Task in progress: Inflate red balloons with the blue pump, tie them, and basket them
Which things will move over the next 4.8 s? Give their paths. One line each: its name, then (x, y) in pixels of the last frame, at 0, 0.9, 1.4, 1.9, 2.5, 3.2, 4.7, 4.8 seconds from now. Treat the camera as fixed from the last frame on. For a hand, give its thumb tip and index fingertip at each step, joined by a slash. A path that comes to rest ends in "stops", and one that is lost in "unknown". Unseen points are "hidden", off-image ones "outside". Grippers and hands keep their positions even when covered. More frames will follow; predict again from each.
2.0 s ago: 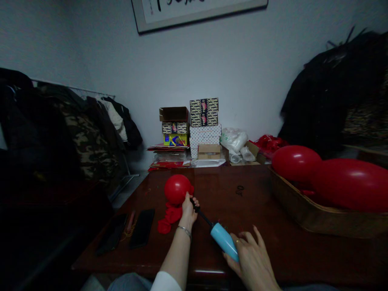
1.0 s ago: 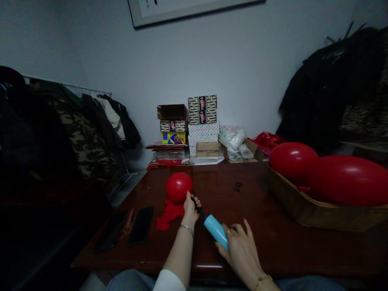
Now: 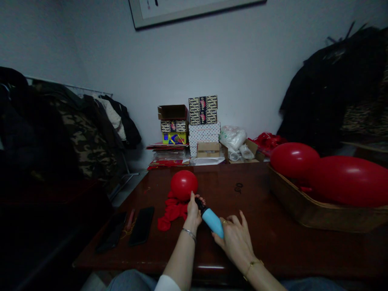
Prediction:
red balloon: (184, 185) (182, 187) (184, 185) (179, 187) (181, 186) (174, 188) (175, 183) (174, 181)
blue hand pump: (212, 221) (230, 240) (212, 220) (222, 236) (220, 234) (218, 234) (224, 240) (226, 244)
left hand: (193, 190)/(198, 197) (191, 189)/(195, 196) (193, 190)/(198, 197) (188, 189)/(192, 196) (192, 192)/(195, 198) (188, 191)/(191, 196) stops
right hand: (216, 231)/(219, 222) (235, 252)/(233, 238) (216, 229)/(220, 222) (228, 248)/(228, 232) (225, 244)/(226, 232) (223, 246)/(223, 230) (230, 254)/(229, 237) (232, 258)/(231, 241)

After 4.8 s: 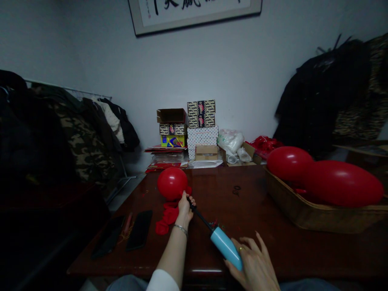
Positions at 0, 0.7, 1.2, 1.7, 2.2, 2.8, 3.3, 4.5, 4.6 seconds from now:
red balloon: (172, 184) (181, 182) (178, 190) (175, 188) (181, 185) (178, 191) (174, 193) (185, 189) (185, 189)
blue hand pump: (224, 246) (212, 222) (214, 229) (226, 245) (215, 228) (214, 229) (229, 247) (215, 226) (216, 227)
left hand: (185, 189)/(188, 196) (193, 190)/(196, 198) (192, 193)/(194, 199) (190, 192)/(192, 198) (195, 193)/(197, 200) (192, 193)/(196, 200) (187, 193)/(192, 200) (193, 194)/(196, 200) unknown
right hand: (230, 259)/(229, 243) (216, 232)/(217, 224) (218, 240)/(219, 227) (231, 258)/(231, 244) (219, 237)/(219, 228) (218, 238)/(219, 226) (236, 262)/(235, 246) (219, 235)/(220, 224) (220, 237)/(221, 224)

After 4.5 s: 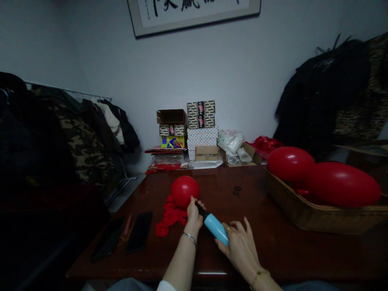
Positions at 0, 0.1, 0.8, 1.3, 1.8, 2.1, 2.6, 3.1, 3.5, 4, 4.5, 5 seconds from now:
blue hand pump: (215, 228) (217, 229) (229, 242) (216, 226) (231, 246) (235, 250) (220, 232) (224, 240) (235, 250) (221, 230) (221, 232) (233, 247)
right hand: (220, 237)/(221, 226) (221, 239)/(222, 226) (236, 254)/(233, 237) (219, 236)/(221, 227) (237, 260)/(236, 242) (241, 266)/(240, 248) (225, 242)/(224, 230) (229, 249)/(229, 234) (242, 265)/(240, 248) (227, 240)/(226, 229) (227, 243)/(227, 229) (239, 260)/(238, 243)

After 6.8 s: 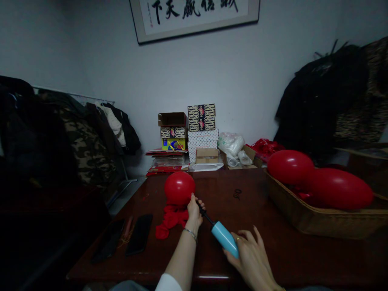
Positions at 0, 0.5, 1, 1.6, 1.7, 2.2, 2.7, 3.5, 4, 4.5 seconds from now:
blue hand pump: (224, 238) (215, 227) (229, 246) (218, 231) (216, 227) (218, 230) (232, 249) (213, 228) (228, 246) (216, 229)
right hand: (230, 247)/(228, 236) (219, 236)/(220, 227) (235, 259)/(234, 242) (223, 240)/(223, 230) (220, 236)/(220, 228) (223, 241)/(223, 229) (237, 262)/(236, 246) (218, 237)/(219, 229) (233, 260)/(232, 242) (221, 238)/(221, 231)

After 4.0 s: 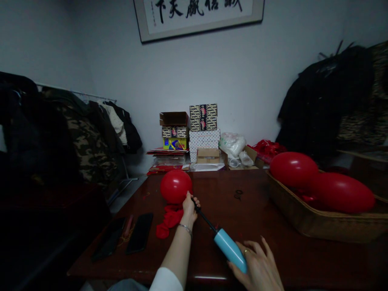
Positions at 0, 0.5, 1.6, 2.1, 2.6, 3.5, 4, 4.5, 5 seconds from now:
blue hand pump: (229, 247) (217, 230) (226, 245) (213, 225) (219, 235) (216, 231) (214, 229) (229, 249) (221, 237)
left hand: (188, 189)/(192, 197) (193, 190)/(196, 198) (189, 189)/(192, 196) (195, 194)/(198, 200) (192, 191)/(195, 198) (192, 192)/(195, 200) (195, 193)/(198, 201) (192, 190)/(195, 198) (194, 193)/(198, 201)
right hand: (234, 261)/(233, 243) (222, 239)/(222, 232) (231, 256)/(230, 242) (217, 234)/(218, 228) (224, 245)/(224, 234) (221, 240)/(220, 232) (220, 239)/(220, 231) (234, 263)/(234, 246) (226, 245)/(224, 237)

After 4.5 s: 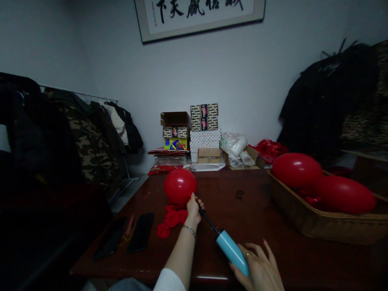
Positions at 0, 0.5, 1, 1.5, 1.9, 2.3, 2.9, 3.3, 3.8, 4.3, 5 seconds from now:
red balloon: (181, 187) (181, 188) (183, 190) (175, 185) (179, 187) (184, 187) (172, 184) (177, 188) (183, 187) (173, 185) (182, 189)
blue hand pump: (230, 250) (222, 237) (215, 229) (229, 246) (221, 237) (213, 226) (227, 245) (222, 240) (212, 227) (227, 244) (216, 228)
right hand: (235, 264)/(235, 246) (227, 246)/(226, 238) (220, 238)/(221, 230) (234, 260)/(232, 243) (227, 246)/(225, 238) (217, 234)/(218, 228) (232, 258)/(230, 242) (228, 249)/(226, 238) (216, 235)/(218, 229) (232, 256)/(231, 240) (221, 237)/(221, 232)

